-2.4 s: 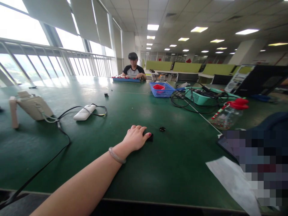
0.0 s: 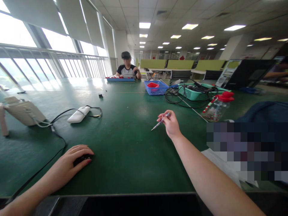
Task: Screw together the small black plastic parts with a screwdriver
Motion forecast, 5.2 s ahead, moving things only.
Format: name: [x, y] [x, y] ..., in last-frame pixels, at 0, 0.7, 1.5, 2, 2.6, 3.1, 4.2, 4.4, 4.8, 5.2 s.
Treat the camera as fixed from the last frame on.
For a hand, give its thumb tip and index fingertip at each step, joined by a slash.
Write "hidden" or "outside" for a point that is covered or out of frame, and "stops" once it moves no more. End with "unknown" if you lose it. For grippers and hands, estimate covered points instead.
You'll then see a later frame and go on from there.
silver screwdriver: [161, 122] [160, 122] [160, 123] [160, 123] [160, 122] [160, 122] [155, 124] stops
flat black plastic frame: [81, 158] [78, 152] [78, 152] [79, 151] [76, 163] [75, 165] [141, 130] [144, 129] [141, 129] [141, 128]
chunky black plastic mount: [82, 160] [74, 164] [74, 164] [74, 164] [76, 168] [75, 170] [143, 132] [145, 131] stops
left hand: [91, 159]/[94, 154] [60, 161]/[68, 151] [72, 165]/[75, 154] [77, 156]/[84, 144] [71, 172]/[85, 158] [70, 172]/[84, 160] [144, 133]/[146, 128] [147, 133]/[147, 127] [143, 133]/[145, 127] [143, 132]/[145, 126]
right hand: [162, 114]/[165, 114] [162, 114]/[165, 114] [161, 115]/[165, 114] [161, 115]/[165, 114] [161, 115]/[165, 114] [161, 115]/[164, 114] [153, 119]/[152, 114] [153, 118]/[150, 117] [151, 118]/[150, 121] [151, 117]/[150, 120]

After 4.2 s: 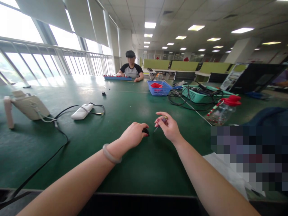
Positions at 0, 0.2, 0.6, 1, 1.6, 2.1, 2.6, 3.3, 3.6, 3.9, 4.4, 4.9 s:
silver screwdriver: [159, 125] [159, 126] [159, 126] [159, 126] [162, 124] [156, 129] stops
right hand: [157, 120]/[156, 114] [157, 119]/[154, 117] [155, 118]/[154, 121] [155, 118]/[154, 121] [161, 116]/[161, 125] [153, 125]/[154, 132] [146, 130]/[153, 136] [148, 127]/[153, 135] [151, 123]/[155, 134] stops

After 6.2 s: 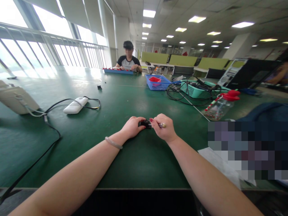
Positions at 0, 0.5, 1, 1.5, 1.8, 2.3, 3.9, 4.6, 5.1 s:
silver screwdriver: [156, 125] [162, 120] [162, 118] [161, 117] [160, 117] [161, 118] [140, 119] [145, 115] [154, 111]
left hand: [145, 126]/[146, 120] [144, 127]/[146, 121] [144, 126]/[146, 120] [144, 127]/[146, 121] [144, 127]/[146, 121] [145, 127]/[147, 121] [151, 132]/[151, 119] [149, 139]/[156, 128] [149, 129]/[153, 126]
right hand: [150, 119]/[155, 128] [161, 110]/[159, 122] [162, 109]/[163, 116] [161, 111]/[163, 115] [159, 111]/[161, 115] [161, 111]/[163, 116] [130, 146]/[131, 130] [131, 145]/[139, 127] [140, 127]/[147, 120]

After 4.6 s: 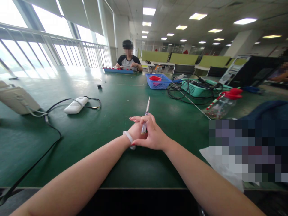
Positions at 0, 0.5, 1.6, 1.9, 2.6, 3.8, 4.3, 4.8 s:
silver screwdriver: [146, 115] [155, 110] [166, 116] [162, 118] [161, 116] [156, 120] [151, 121] [149, 119]
left hand: [150, 139]/[157, 127] [150, 128]/[154, 125] [148, 125]/[150, 121] [148, 126]/[151, 121] [147, 128]/[149, 121] [146, 127]/[148, 119] [146, 127]/[148, 121] [147, 126]/[148, 123]
right hand: [132, 144]/[140, 126] [140, 126]/[148, 119] [166, 107]/[163, 118] [162, 109]/[161, 120] [162, 110]/[159, 117] [154, 117]/[155, 119] [149, 120]/[150, 120] [147, 120]/[145, 109]

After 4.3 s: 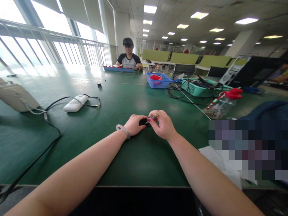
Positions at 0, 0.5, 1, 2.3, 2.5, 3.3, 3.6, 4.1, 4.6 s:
silver screwdriver: [151, 119] [149, 118] [148, 118] [152, 115] [153, 115] [173, 116] [166, 118] stops
flat black plastic frame: [143, 121] [142, 122] [142, 122] [143, 121] [142, 121] [133, 117] [131, 121] [128, 123] [120, 139]
chunky black plastic mount: [146, 124] [145, 124] [145, 124] [146, 124] [146, 123] [145, 123] [145, 123] [146, 127] [140, 151]
small black plastic clip: [158, 129] [158, 129] [158, 129] [158, 129] [158, 129] [158, 129] [158, 129] [152, 127] hidden
left hand: [146, 126]/[148, 120] [146, 125]/[147, 122] [146, 125]/[147, 122] [146, 127]/[148, 119] [146, 126]/[149, 118] [131, 118]/[134, 112] [133, 122]/[133, 117] [153, 132]/[154, 121] [143, 155]/[146, 150]
right hand: [149, 118]/[149, 119] [147, 119]/[145, 108] [147, 118]/[142, 112] [153, 114]/[150, 105] [153, 113]/[151, 104] [176, 105]/[177, 96] [167, 108]/[167, 101] [169, 107]/[171, 103] [171, 108]/[174, 103]

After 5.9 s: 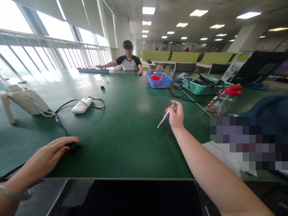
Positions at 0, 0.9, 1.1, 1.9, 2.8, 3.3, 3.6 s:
flat black plastic frame: [70, 145] [60, 144] [76, 141] [81, 147] [84, 143] [154, 123] [153, 126]
chunky black plastic mount: [73, 149] [75, 149] [75, 149] [79, 150] [87, 145] [155, 126] [154, 128]
left hand: [69, 146]/[77, 140] [58, 147]/[66, 133] [72, 147]/[80, 134] [79, 152]/[90, 140] [85, 144]/[92, 137] [154, 126]/[158, 123] [154, 127]/[158, 124]

